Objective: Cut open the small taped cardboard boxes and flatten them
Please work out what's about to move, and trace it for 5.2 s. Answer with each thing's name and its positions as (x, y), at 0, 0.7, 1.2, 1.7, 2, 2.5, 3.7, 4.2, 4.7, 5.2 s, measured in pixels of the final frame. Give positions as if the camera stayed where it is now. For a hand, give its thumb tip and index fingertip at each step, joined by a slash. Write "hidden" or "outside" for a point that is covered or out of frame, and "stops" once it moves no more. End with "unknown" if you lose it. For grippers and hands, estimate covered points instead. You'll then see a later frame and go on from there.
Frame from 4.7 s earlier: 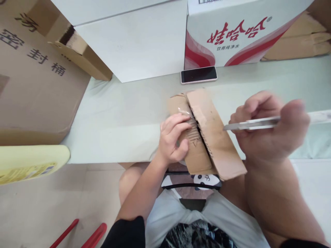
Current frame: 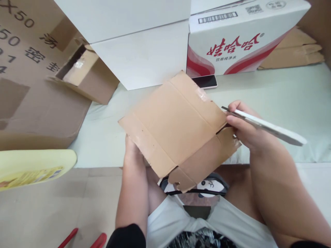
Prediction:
small brown cardboard box: (178, 131) (172, 120) (175, 118) (171, 111) (173, 114) (175, 106) outside (278, 56) stops
white utility knife: (266, 127) (259, 113) (259, 120) hidden hidden hidden (199, 126) stops
right hand: (222, 117)/(231, 112) (233, 102)/(243, 100) (226, 107)/(233, 105) (214, 121)/(210, 116) (216, 110)/(206, 110) (217, 111)/(211, 106) outside (312, 66)/(319, 67) (271, 58)/(271, 58) (103, 101)/(95, 100)

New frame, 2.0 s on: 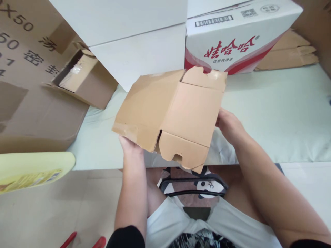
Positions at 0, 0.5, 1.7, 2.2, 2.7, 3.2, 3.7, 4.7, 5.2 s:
small brown cardboard box: (172, 116) (174, 108) outside (274, 57) stops
small brown cardboard box: (87, 77) (87, 77) (87, 77) (87, 77) (87, 77) (87, 77) (96, 92) (161, 157) (169, 129)
left hand: (121, 120)/(129, 115) (122, 119)/(135, 109) (153, 120)/(160, 122) (153, 119)/(159, 124) (127, 123)/(134, 127) (89, 135)/(94, 137) (67, 152)/(74, 155) unknown
right hand: (213, 112)/(204, 111) (214, 112)/(209, 107) outside (305, 68)/(312, 68) (265, 60)/(265, 61) (101, 104)/(93, 103) (92, 117)/(82, 112) (175, 209)/(171, 173) (189, 139)/(181, 111)

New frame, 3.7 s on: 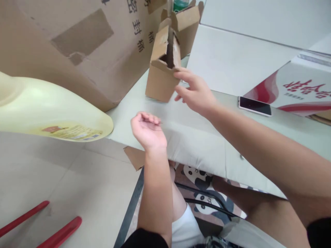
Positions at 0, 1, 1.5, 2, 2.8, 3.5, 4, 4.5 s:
white utility knife: (251, 143) (251, 143) (251, 143) (251, 143) (251, 143) (251, 143) (251, 143) (260, 136)
small brown cardboard box: (163, 65) (236, 160) (228, 134) (224, 138) (209, 131) (238, 118) (232, 132) (224, 132)
right hand: (175, 90)/(168, 79) (306, 225)/(271, 182) (286, 154)/(301, 126) (276, 155)/(303, 128) (276, 135)/(251, 131) (307, 158)/(305, 124) (272, 155)/(257, 133) (252, 141)/(248, 138)

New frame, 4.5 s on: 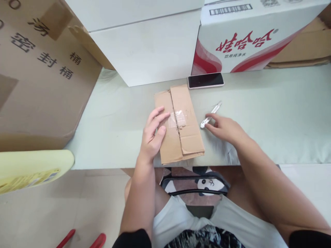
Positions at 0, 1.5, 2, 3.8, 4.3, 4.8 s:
white utility knife: (211, 115) hidden (226, 138) (242, 126) (205, 127) (215, 126)
small brown cardboard box: (179, 124) (192, 126) (189, 125) (156, 116) (156, 119) (160, 119)
left hand: (165, 127)/(170, 115) (182, 131)/(183, 118) (182, 131)/(183, 118) (139, 118)/(138, 116) (119, 127)/(132, 123) unknown

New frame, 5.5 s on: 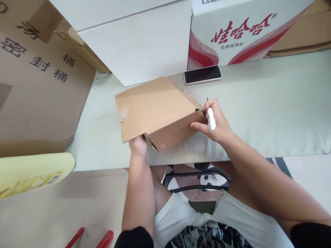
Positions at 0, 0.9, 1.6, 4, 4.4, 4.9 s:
white utility knife: (210, 117) (223, 113) (231, 108) (251, 103) stops
small brown cardboard box: (158, 114) (164, 111) (167, 105) (168, 128) (169, 126) (169, 124)
left hand: (135, 125)/(140, 111) (172, 139)/(162, 131) (168, 131)/(156, 125) unknown
right hand: (189, 126)/(205, 111) (200, 112)/(217, 107) (213, 100)/(221, 104) (225, 99)/(224, 102) unknown

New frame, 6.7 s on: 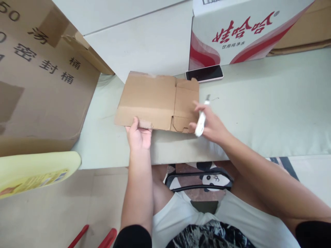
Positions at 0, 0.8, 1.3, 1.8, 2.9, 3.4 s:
white utility knife: (202, 118) hidden hidden outside (139, 105) (103, 123)
small brown cardboard box: (159, 103) (260, 69) outside outside outside hidden
left hand: (136, 117)/(128, 110) (131, 117)/(140, 112) (138, 116)/(149, 110) (138, 114)/(149, 108) (140, 124)/(143, 127) (106, 125)/(110, 126)

